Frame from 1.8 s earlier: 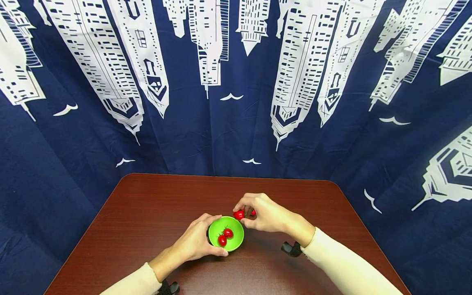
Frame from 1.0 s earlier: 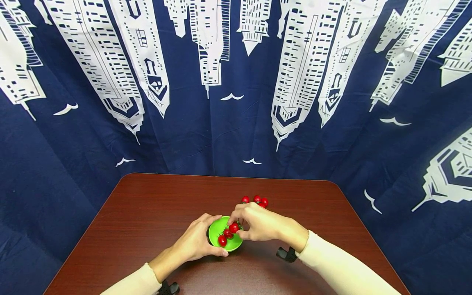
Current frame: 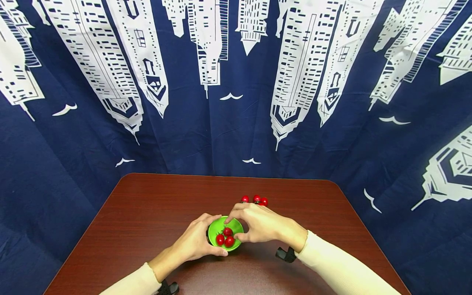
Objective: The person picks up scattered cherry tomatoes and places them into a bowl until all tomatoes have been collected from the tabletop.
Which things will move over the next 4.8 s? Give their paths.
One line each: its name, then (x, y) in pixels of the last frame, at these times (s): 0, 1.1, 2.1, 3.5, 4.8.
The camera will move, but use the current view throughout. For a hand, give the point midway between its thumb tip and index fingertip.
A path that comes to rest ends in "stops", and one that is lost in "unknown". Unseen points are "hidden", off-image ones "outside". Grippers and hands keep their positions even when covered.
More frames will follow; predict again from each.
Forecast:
right hand: (236, 230) (242, 224) (255, 209) (269, 204) (271, 205)

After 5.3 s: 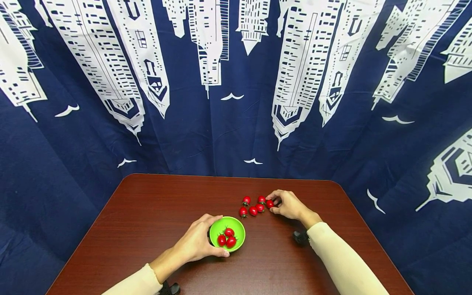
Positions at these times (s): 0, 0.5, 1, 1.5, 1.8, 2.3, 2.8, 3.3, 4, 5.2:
red cherry tomato: (270, 204) (271, 202) (272, 201) (268, 200) (265, 200) (259, 201) (251, 204) (244, 208) (237, 213) (226, 221)
right hand: (274, 205) (276, 204) (276, 202) (272, 201) (269, 202) (262, 203) (255, 206) (248, 210) (240, 215) (229, 224)

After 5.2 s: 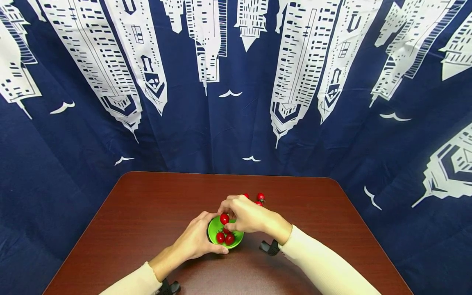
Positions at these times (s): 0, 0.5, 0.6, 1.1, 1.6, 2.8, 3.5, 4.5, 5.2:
red cherry tomato: (225, 219) (220, 228) stops
right hand: (228, 222) (226, 221) (226, 221) (230, 216) (237, 210) (260, 198) (267, 199) (269, 200) (271, 199)

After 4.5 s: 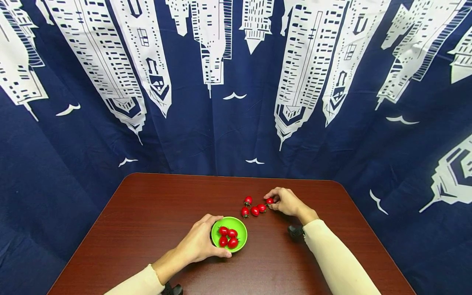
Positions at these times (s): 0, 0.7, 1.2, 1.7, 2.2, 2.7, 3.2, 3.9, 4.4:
red cherry tomato: (270, 202) (271, 199) (271, 197) (269, 194) (265, 195) (259, 196) (252, 199) (244, 207) (237, 213)
right hand: (273, 203) (275, 202) (275, 199) (273, 196) (268, 197) (262, 198) (255, 201) (246, 210) (239, 217)

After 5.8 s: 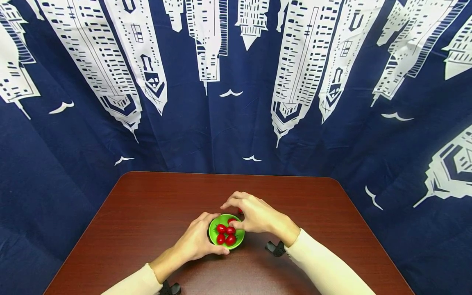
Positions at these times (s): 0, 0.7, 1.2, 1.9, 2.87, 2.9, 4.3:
right hand: (232, 217) (236, 212) (242, 207) (254, 204) (261, 207) stops

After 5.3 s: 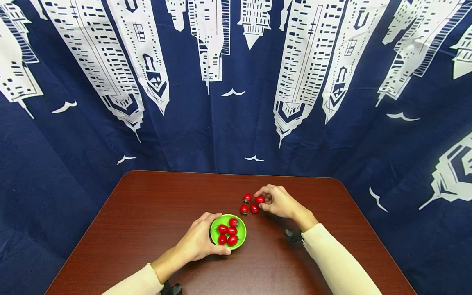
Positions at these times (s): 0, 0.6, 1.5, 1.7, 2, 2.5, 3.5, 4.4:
red cherry tomato: (260, 200) (254, 202) (240, 210) (239, 214) (238, 219) (238, 224) (237, 231) (237, 231)
right hand: (264, 201) (256, 203) (243, 213) (241, 217) (241, 222) (241, 227) (242, 221) (251, 208)

